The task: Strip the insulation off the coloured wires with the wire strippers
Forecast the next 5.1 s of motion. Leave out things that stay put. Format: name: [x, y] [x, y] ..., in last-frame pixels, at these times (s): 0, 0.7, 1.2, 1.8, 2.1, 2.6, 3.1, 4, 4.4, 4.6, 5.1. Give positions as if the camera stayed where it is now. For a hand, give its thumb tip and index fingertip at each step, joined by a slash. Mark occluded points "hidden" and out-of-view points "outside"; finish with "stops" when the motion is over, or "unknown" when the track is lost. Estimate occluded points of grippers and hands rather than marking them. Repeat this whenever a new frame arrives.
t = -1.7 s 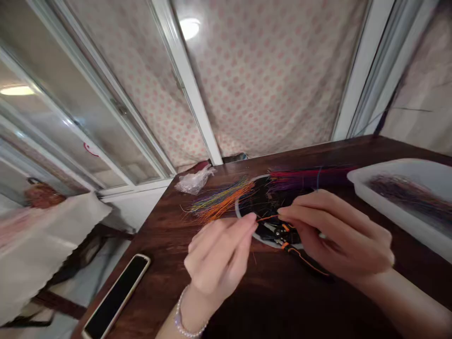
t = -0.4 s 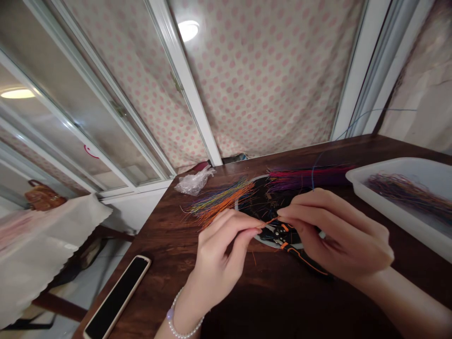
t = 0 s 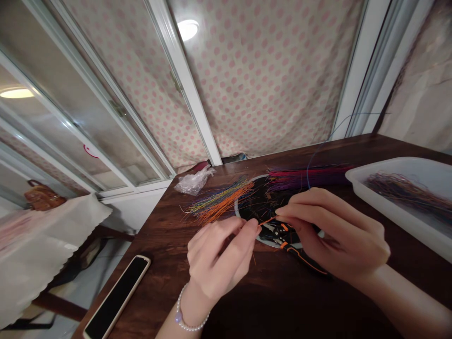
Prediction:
orange wire: [267, 220] [258, 224] [262, 216] [264, 225] [259, 222] [265, 232] [272, 248] [267, 223] [260, 221] [265, 224] [264, 225]
blue wire: [309, 168] [299, 171] [296, 178] hidden hidden hidden hidden hidden hidden hidden [369, 170]
left hand: [247, 227]/[256, 225] [258, 231]/[261, 222] [251, 227]/[259, 226] [265, 226]/[261, 242] [257, 220]/[256, 229] [264, 230]/[262, 245] [263, 242]/[271, 254] [258, 225]/[264, 232] [254, 221]/[256, 229] [266, 226]/[262, 237] [257, 229]/[264, 239]
right hand: [290, 208]/[279, 219] [278, 216]/[268, 221] [275, 213]/[268, 218] [281, 220]/[272, 230] [274, 217]/[266, 229] [274, 227]/[272, 244] [275, 247]/[275, 252] [282, 221]/[281, 231] [273, 225]/[282, 232] [269, 229]/[272, 222] [276, 217]/[270, 226]

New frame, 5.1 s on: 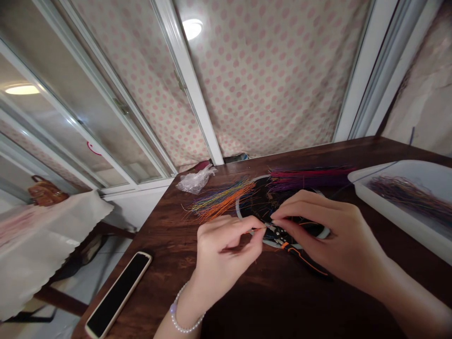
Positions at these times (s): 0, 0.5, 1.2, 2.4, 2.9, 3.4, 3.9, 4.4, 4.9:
orange wire: [267, 224] [266, 219] [258, 221] [266, 219] [269, 219] [271, 222] [272, 222] [277, 219] [278, 220]
blue wire: [374, 171] hidden hidden hidden hidden hidden hidden hidden [233, 287]
left hand: [260, 228]/[267, 238] [255, 222]/[264, 229] [252, 214]/[246, 242] [264, 219]/[266, 229] [272, 222]/[266, 234] [279, 225]/[271, 230] [279, 223]/[272, 230] [278, 221]/[279, 238] [279, 222]/[278, 230]
right hand: [279, 217]/[273, 225] [273, 220]/[274, 227] [264, 224]/[268, 231] [269, 220]/[269, 227] [270, 216]/[271, 223] [275, 215]/[274, 224] [270, 219]/[268, 216] [278, 208]/[281, 219] [286, 206]/[289, 221]

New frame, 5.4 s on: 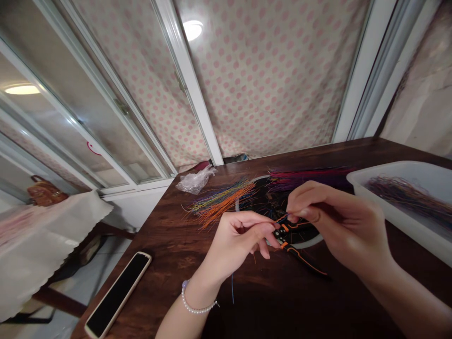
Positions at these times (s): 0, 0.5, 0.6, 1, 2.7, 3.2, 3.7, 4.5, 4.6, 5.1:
orange and black wire strippers: [283, 239] [283, 239] [283, 239] [283, 239] [283, 239] [283, 239] [283, 239] [289, 241] [289, 240] [325, 206]
orange wire: [280, 220] [282, 219] [282, 220] [280, 219] hidden hidden hidden [233, 234] [233, 229] [238, 199]
blue wire: [232, 287] [235, 280] [236, 279] [236, 276] hidden hidden hidden hidden hidden hidden
left hand: [281, 224]/[279, 232] [282, 227]/[280, 233] [282, 228]/[281, 233] [280, 225]/[280, 232] [273, 230]/[267, 252] unknown
right hand: [293, 205]/[294, 217] [308, 201]/[310, 211] [309, 201]/[312, 210] [307, 190]/[313, 199] [362, 216]/[325, 213] unknown

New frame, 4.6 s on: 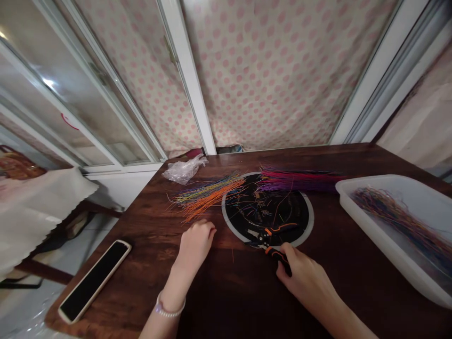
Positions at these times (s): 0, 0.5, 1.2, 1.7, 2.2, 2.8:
orange and black wire strippers: [268, 241] [308, 216] [343, 234] [311, 245] [360, 264] [330, 266]
orange wire: [215, 226] [225, 195] hidden hidden hidden hidden
blue wire: hidden hidden [205, 229] [186, 239] [171, 252] [167, 261]
left hand: [211, 228]/[214, 232] [229, 204]/[225, 198] [197, 241]/[200, 236] [182, 254]/[179, 250] [171, 261]/[165, 262] [165, 271]/[160, 274]
right hand: [285, 260]/[278, 256] [307, 234]/[305, 229] [352, 260]/[334, 252] [318, 268]/[306, 258] [388, 301]/[368, 271] [309, 304]/[299, 279]

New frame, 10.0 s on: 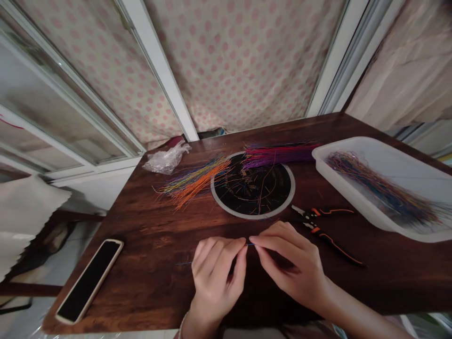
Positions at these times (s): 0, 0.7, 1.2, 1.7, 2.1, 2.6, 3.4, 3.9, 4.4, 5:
blue wire: [247, 243] [251, 235] [249, 233] [247, 231] [244, 228] [245, 228] [253, 236] [253, 243] [263, 261] [244, 241]
left hand: [239, 245]/[246, 246] [243, 237]/[251, 238] [240, 234]/[248, 235] [239, 232]/[245, 233] [235, 230]/[242, 233] [237, 231]/[244, 233] [246, 242]/[254, 242] [249, 246]/[255, 253] [257, 259]/[262, 267] [235, 243]/[245, 245]
right hand: [261, 242]/[250, 244] [263, 232]/[259, 236] [261, 230]/[254, 234] [263, 230]/[258, 236] [261, 228]/[257, 228] [260, 230]/[253, 221] [260, 233]/[255, 239] [259, 238]/[253, 242] [247, 252]/[251, 268] [324, 242]/[331, 209]

